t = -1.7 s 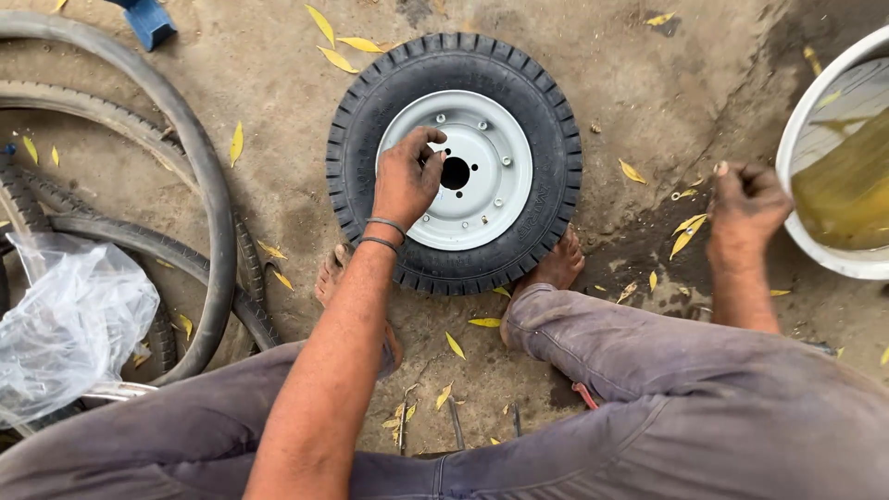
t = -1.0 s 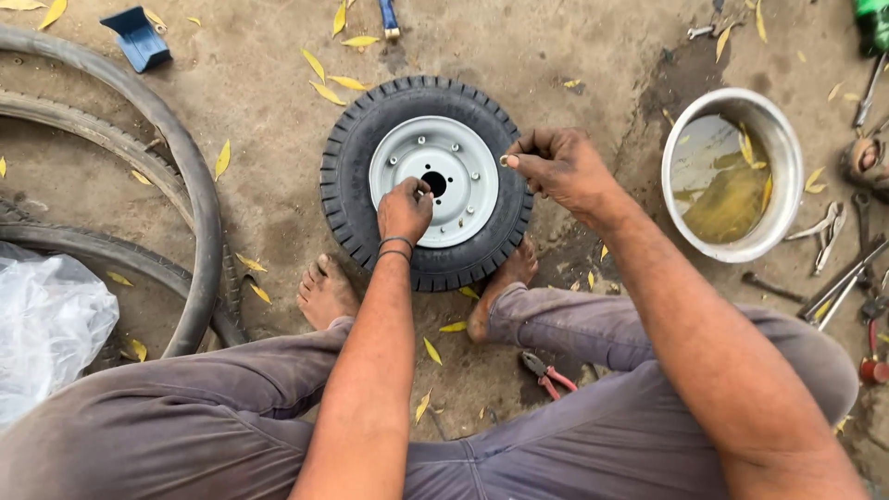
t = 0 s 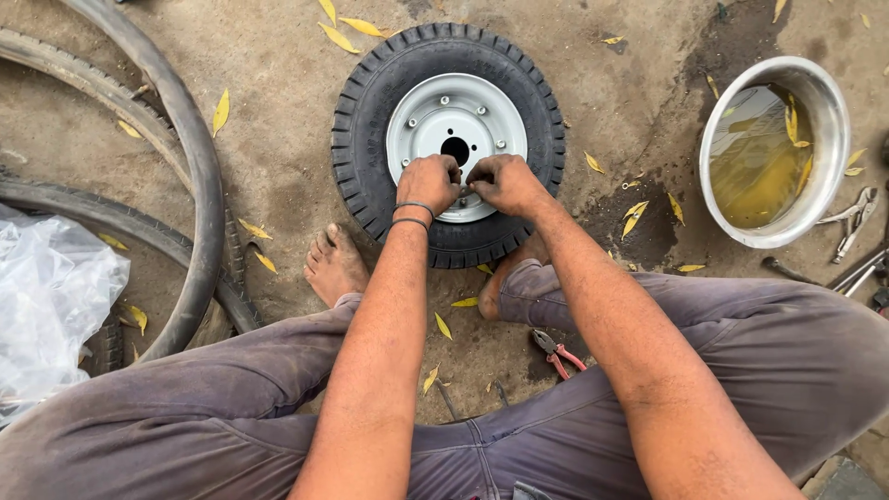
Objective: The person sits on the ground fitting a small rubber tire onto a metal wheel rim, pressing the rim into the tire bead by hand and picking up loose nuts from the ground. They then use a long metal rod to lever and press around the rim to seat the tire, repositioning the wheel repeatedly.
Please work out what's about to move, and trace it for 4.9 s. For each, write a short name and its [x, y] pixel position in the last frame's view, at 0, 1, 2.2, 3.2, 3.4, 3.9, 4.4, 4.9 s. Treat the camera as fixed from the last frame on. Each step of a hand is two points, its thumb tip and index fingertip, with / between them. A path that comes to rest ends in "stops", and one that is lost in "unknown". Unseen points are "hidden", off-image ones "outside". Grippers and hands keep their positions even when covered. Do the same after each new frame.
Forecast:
left hand: [453, 187]/[455, 180] [444, 165]/[441, 160] [443, 166]/[439, 163] [426, 162]/[422, 156] [424, 162]/[422, 160] [423, 164]/[421, 159] [429, 163]/[431, 156] [441, 163]/[440, 160]
right hand: [472, 188]/[469, 180] [464, 202]/[459, 196] [468, 206]/[464, 198] [451, 190]/[451, 183] [450, 195]/[453, 184] [455, 188]/[453, 186] [462, 190]/[464, 186] [463, 194]/[463, 187]

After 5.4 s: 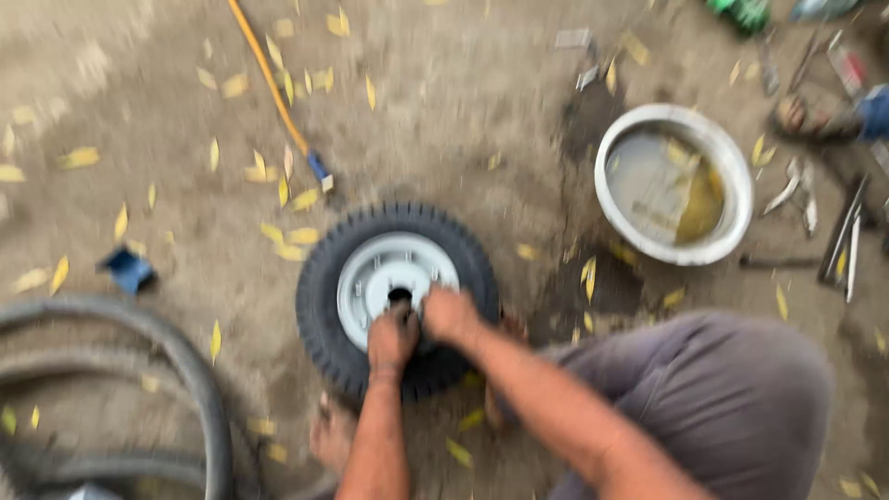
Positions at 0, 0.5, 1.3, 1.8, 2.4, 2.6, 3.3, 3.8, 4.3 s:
left hand: [416, 315]/[411, 313] [429, 331]/[422, 335] [371, 333]/[371, 328] [323, 325]/[315, 321] [344, 327]/[310, 329] stops
right hand: [431, 309]/[432, 306] [691, 195]/[697, 189] [586, 277]/[585, 270] [577, 256]/[577, 250] [514, 200]/[516, 193] [427, 252]/[429, 245] [401, 327]/[404, 324] [398, 336]/[398, 329] [391, 326]/[390, 319]

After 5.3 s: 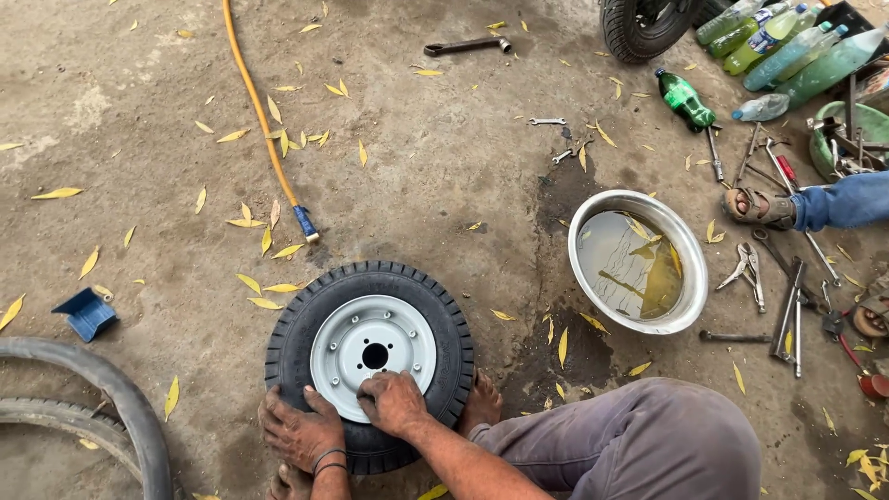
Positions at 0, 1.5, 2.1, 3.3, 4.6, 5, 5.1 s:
left hand: [309, 391]/[274, 391] [308, 392]/[272, 392] [302, 395]/[264, 399] [311, 394]/[274, 394] [302, 397]/[266, 402] [288, 398]/[258, 389] [279, 408]/[251, 397]
right hand: [363, 404]/[367, 398] [358, 407]/[371, 401] [358, 409]/[362, 399] [365, 408]/[375, 401] [372, 388]/[370, 378] [628, 266]/[629, 256] [698, 316]/[702, 306]

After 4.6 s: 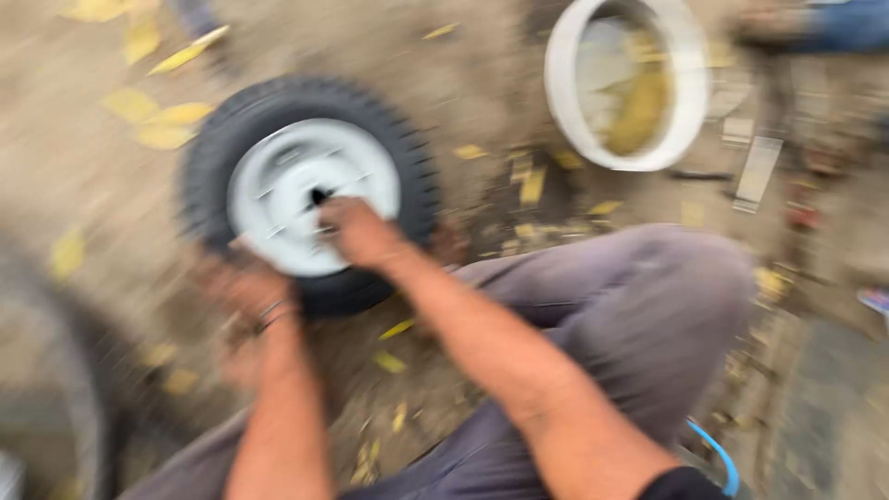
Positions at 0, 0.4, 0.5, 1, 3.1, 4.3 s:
metal T-handle socket wrench: hidden [612, 357] [612, 357] [612, 357] [665, 165] [483, 272]
left hand: [239, 242]/[196, 248] [221, 244]/[180, 235] [213, 254]/[175, 244] [238, 406]/[216, 386] [351, 192]/[311, 158] [325, 210]/[321, 202]
right hand: [321, 230]/[317, 220] [671, 56]/[681, 36] [722, 137]/[732, 124] [539, 375]/[548, 378] [637, 138]/[619, 164] [448, 255]/[469, 265]

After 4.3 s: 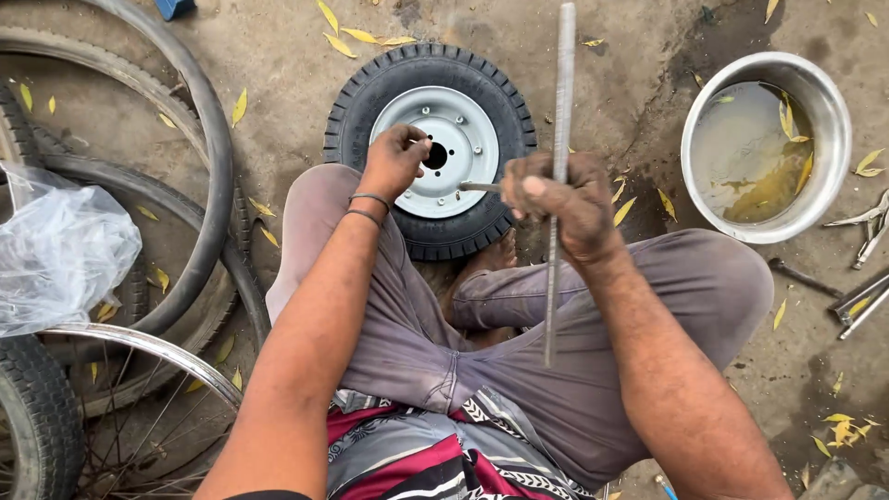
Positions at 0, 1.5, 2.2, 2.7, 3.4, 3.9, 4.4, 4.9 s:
metal T-handle socket wrench: [560, 185] [507, 203] [494, 142] [476, 171] [483, 169] [490, 197] [474, 158] [471, 183]
left hand: [431, 151]/[430, 144] [514, 220]/[498, 124] [494, 150]/[521, 110] [476, 194]/[472, 174] [530, 189]/[530, 150] [501, 214]/[534, 151] [510, 174]/[517, 151] [501, 163]/[511, 82]
right hand: [531, 185]/[543, 209] [499, 141]/[469, 157] [502, 134]/[561, 110] [549, 224]/[562, 228] [608, 205]/[618, 194] [569, 228]/[573, 205] [571, 202]/[596, 162] [497, 273]/[500, 245]

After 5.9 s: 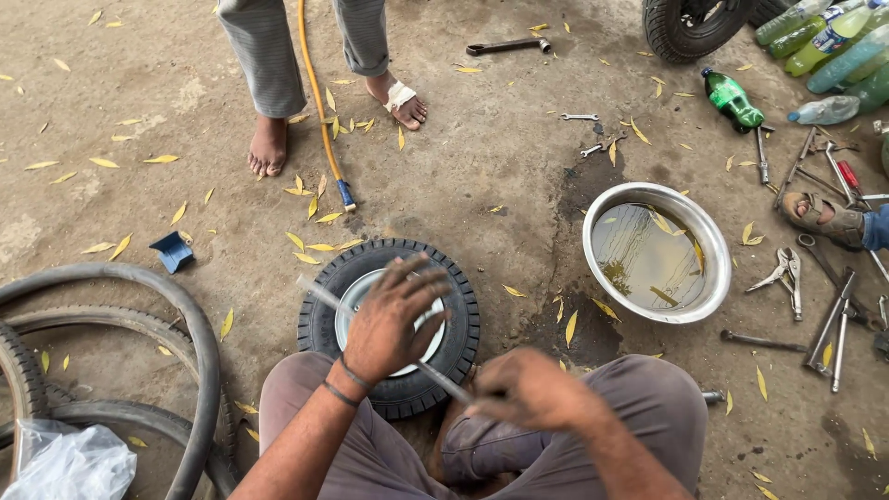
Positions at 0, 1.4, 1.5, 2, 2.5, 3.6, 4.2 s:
metal T-handle socket wrench: [389, 344] [398, 357] [390, 358] [399, 365] [395, 339] [380, 335] [365, 241]
left hand: [444, 318]/[442, 283] [422, 307]/[402, 244] [424, 314]/[422, 248] [363, 321]/[355, 296] [351, 337]/[340, 321] [292, 349]/[289, 347] [311, 339]/[303, 340]
right hand: [465, 422]/[482, 407] [467, 350]/[478, 347] [482, 334]/[487, 329] [406, 400]/[396, 334] [375, 366]/[403, 334] [388, 345]/[384, 324] [364, 254]/[381, 242]

